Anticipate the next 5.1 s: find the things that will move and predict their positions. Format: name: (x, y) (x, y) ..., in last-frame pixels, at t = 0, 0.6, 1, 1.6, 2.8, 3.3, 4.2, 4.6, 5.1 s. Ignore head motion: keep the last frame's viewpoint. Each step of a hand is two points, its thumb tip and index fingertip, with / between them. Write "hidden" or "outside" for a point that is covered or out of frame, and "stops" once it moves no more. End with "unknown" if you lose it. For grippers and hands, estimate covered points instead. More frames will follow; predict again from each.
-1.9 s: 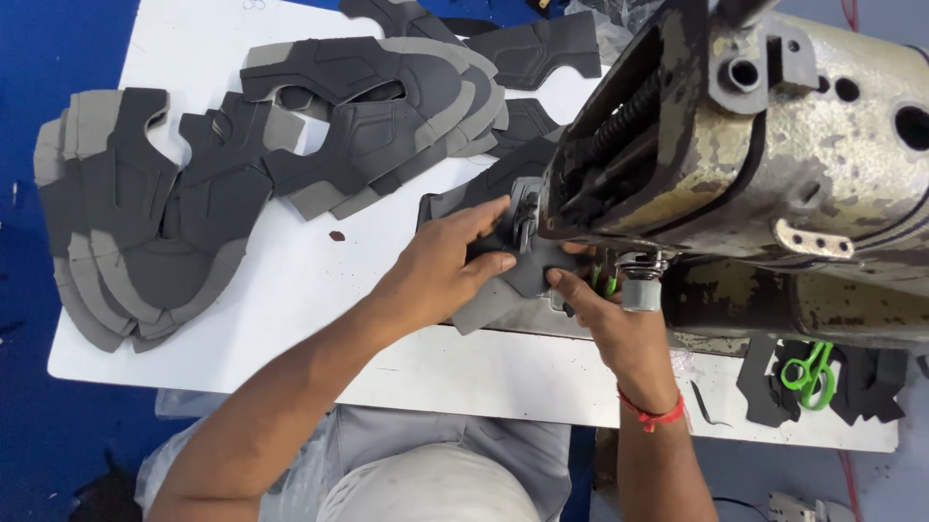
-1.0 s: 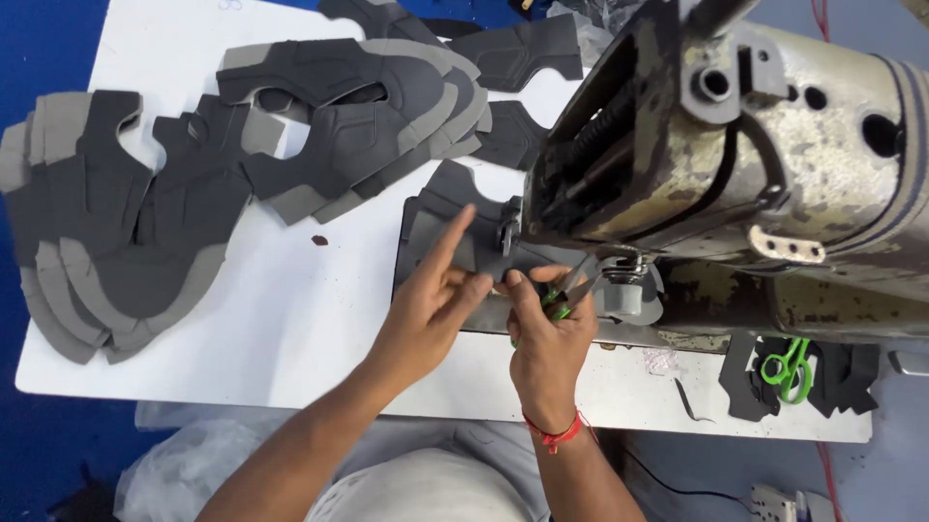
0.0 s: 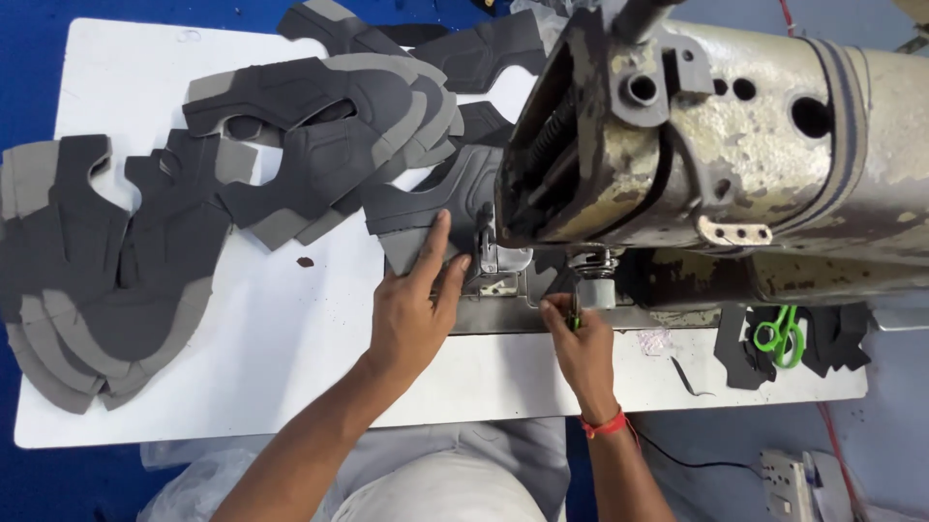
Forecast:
green-handled thread snips: (575, 315) (566, 355) (559, 387) (510, 389) (543, 400) (492, 432) (588, 429) (686, 450) (526, 423)
black and grey shoe upper: (453, 210) (422, 237) stops
black and grey shoe upper: (128, 261) (128, 261) (128, 261) (128, 261) (121, 267) (96, 372) (485, 424) (492, 403) (474, 371)
black Y-shaped fabric piece: hidden hidden (541, 358) (429, 431) (490, 384) (435, 418) (503, 370) (655, 386) (460, 370)
left hand: (465, 262)/(447, 217) (422, 341)/(408, 298) (509, 373)/(513, 356) (358, 390)/(357, 379) (101, 274)/(39, 265) (10, 425)/outside (371, 518)/(369, 482) (456, 388)/(442, 347) (438, 370)/(418, 337)
right hand: (545, 306)/(545, 309) (626, 231)/(626, 226) (538, 368)/(546, 375) (476, 393)/(473, 392) (517, 403)/(510, 392) (470, 443)/(462, 439) (543, 420)/(550, 419) (666, 417)/(679, 394) (497, 414)/(498, 384)

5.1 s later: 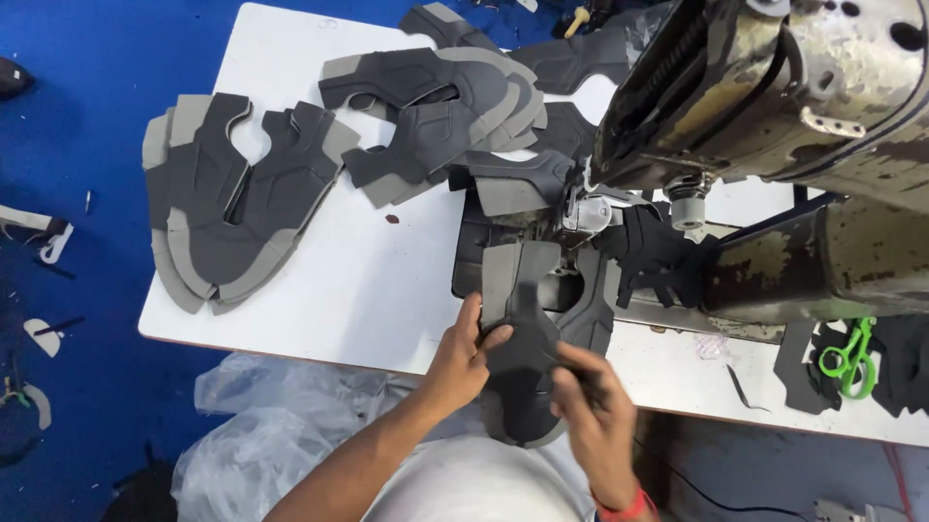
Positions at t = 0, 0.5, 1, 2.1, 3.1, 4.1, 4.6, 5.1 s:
green-handled thread snips: (588, 389) (569, 356) (585, 363) (602, 360) (586, 347) (593, 354) (612, 371) (632, 406)
black and grey shoe upper: (537, 341) (538, 335) (530, 332) (533, 328) (531, 325) (539, 329) (557, 329) (574, 347)
black Y-shaped fabric piece: (528, 331) (521, 311) (510, 302) (507, 292) (512, 296) (508, 299) (531, 315) (553, 328)
left hand: (506, 331)/(489, 300) (517, 347)/(497, 297) (499, 315)/(497, 308) (498, 309)/(495, 294) (496, 299)/(498, 307) (520, 323)/(509, 305) (537, 347)/(527, 330) (556, 324)/(557, 297)
right hand: (560, 376)/(563, 349) (544, 338)/(541, 323) (561, 348)/(554, 325) (581, 341)/(564, 331) (547, 338)/(548, 325) (565, 347)/(550, 334) (569, 363)/(570, 348) (592, 387)/(596, 374)

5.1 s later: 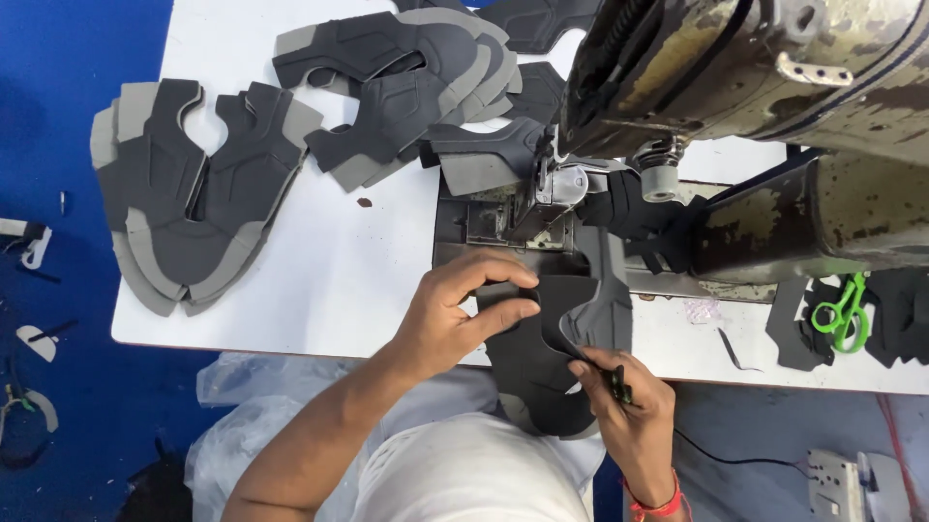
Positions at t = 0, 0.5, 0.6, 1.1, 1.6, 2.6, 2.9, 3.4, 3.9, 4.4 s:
green-handled thread snips: (618, 386) (620, 385) (619, 385) (619, 369) (612, 329) (621, 285) (620, 260) (609, 231) (587, 234) (587, 237)
black and grey shoe upper: (552, 334) (551, 334) (551, 333) (549, 323) (541, 293) (540, 279) (540, 267) (516, 248) (490, 241) (486, 247)
black Y-shaped fabric piece: (531, 312) (534, 307) (533, 305) (538, 292) (537, 243) (537, 209) (537, 193) (548, 174) (540, 179) (537, 174)
left hand: (531, 311)/(531, 282) (538, 306)/(531, 286) (536, 301)/(529, 291) (533, 271)/(524, 266) (531, 212)/(524, 204) (516, 228)/(503, 206) (517, 200)/(513, 179) (523, 157)/(515, 139) (523, 159)/(515, 96) (536, 199)/(523, 142)
right hand: (576, 368)/(581, 355) (574, 368)/(577, 354) (573, 369)/(577, 354) (574, 355)/(578, 341) (566, 316)/(569, 306) (575, 278)/(575, 272) (574, 253)/(572, 253) (565, 223)/(559, 229) (547, 222)/(538, 239) (551, 227)/(537, 234)

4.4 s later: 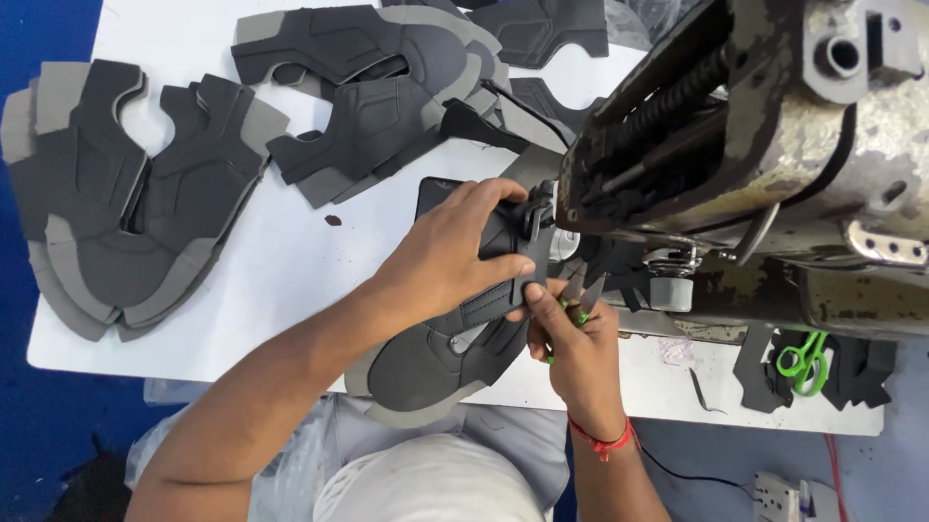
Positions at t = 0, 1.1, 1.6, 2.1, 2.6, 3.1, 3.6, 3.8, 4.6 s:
green-handled thread snips: (578, 303) (584, 316) (650, 387) (650, 355) (660, 336) (576, 320) (450, 296) (430, 413) (612, 335)
black and grey shoe upper: (508, 119) (508, 119) (508, 119) (516, 91) (523, 100) (268, 50) (333, 66) outside (392, 88)
black and grey shoe upper: (464, 304) (480, 274) (536, 275) (532, 265) (534, 253) (536, 275) (536, 275) (536, 275) (543, 265)
black Y-shaped fabric piece: (531, 246) (515, 187) (486, 163) (468, 172) (463, 190) (439, 293) (439, 293) (439, 293) (532, 315)
left hand: (526, 266)/(516, 195) (513, 243)/(528, 189) (511, 232)/(495, 193) (439, 57)/(419, 25) (505, 97)/(469, 94) (329, 141)/(266, 139) (351, 197)/(269, 187) (421, 148)/(381, 54) (528, 314)/(513, 232)
right hand: (540, 288)/(523, 292) (551, 284)/(546, 300) (605, 346)/(684, 317) (598, 336)/(610, 331) (616, 315)/(624, 325) (605, 370)/(626, 330) (399, 275)/(442, 265) (386, 428)/(414, 363) (567, 311)/(595, 262)

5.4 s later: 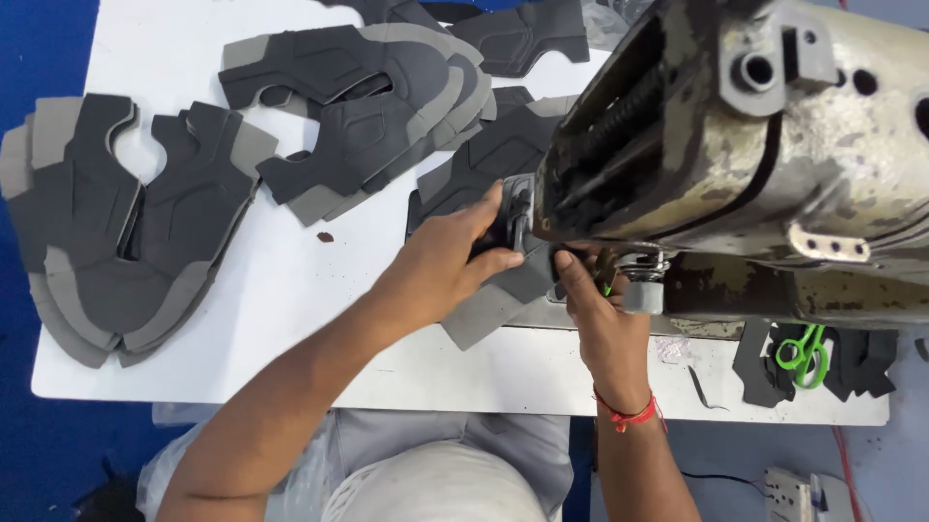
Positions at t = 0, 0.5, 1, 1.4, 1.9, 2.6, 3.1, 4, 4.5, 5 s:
green-handled thread snips: (605, 283) (610, 272) (615, 262) (610, 262) (593, 281) (609, 300) (612, 287) (686, 284) (717, 283) (659, 273)
black and grey shoe upper: (508, 239) (507, 234) (508, 233) (518, 236) (564, 252) (534, 254) (534, 220) (580, 223) (603, 245) (490, 173)
black Y-shaped fabric piece: (528, 278) (531, 269) (530, 266) (529, 260) (516, 242) (487, 227) hidden hidden hidden hidden
left hand: (518, 260)/(497, 181) (518, 256)/(504, 183) (511, 264)/(502, 193) (509, 250)/(514, 185) (510, 206)/(553, 136) (512, 265)/(497, 196) (508, 235)/(515, 159) (501, 211)/(516, 178) (495, 216)/(514, 196) (498, 225)/(503, 182)
right hand: (569, 256)/(572, 250) (570, 254)/(568, 247) (562, 270)/(579, 259) (553, 264)/(578, 260) (545, 268)/(569, 271) (566, 282)/(572, 252) (575, 267)/(582, 239) (695, 228)/(683, 214) (678, 268)/(692, 263) (666, 236)/(675, 250)

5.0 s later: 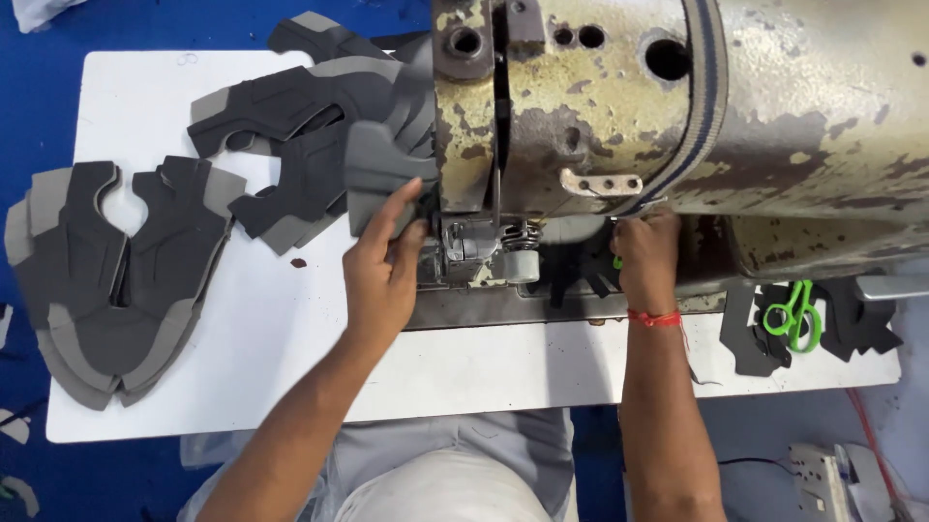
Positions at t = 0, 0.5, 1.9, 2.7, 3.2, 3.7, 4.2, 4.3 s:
green-handled thread snips: (618, 258) (587, 242) (530, 421) (544, 395) (483, 421) (564, 424) (673, 485) (594, 453)
black and grey shoe upper: (414, 181) (413, 208) stops
black and grey shoe upper: (125, 278) (125, 278) (125, 278) (148, 274) (84, 309) (436, 391) (459, 365) (457, 379)
black Y-shaped fabric piece: hidden hidden (418, 359) (491, 363) (436, 392) (472, 355) (626, 368) (564, 425)
left hand: (421, 227)/(417, 186) (424, 315)/(394, 262) (406, 365)/(411, 370) (112, 279)/(54, 289) (19, 315)/(43, 324) (302, 436)/(310, 389) (410, 372)/(400, 318) (417, 380)/(403, 323)
right hand: (619, 221)/(629, 233) (571, 248)/(588, 228) (494, 387)/(501, 361) (508, 396)/(512, 382) (451, 425)/(448, 417) (521, 415)/(536, 391) (629, 442)/(648, 428) (556, 431)/(563, 406)

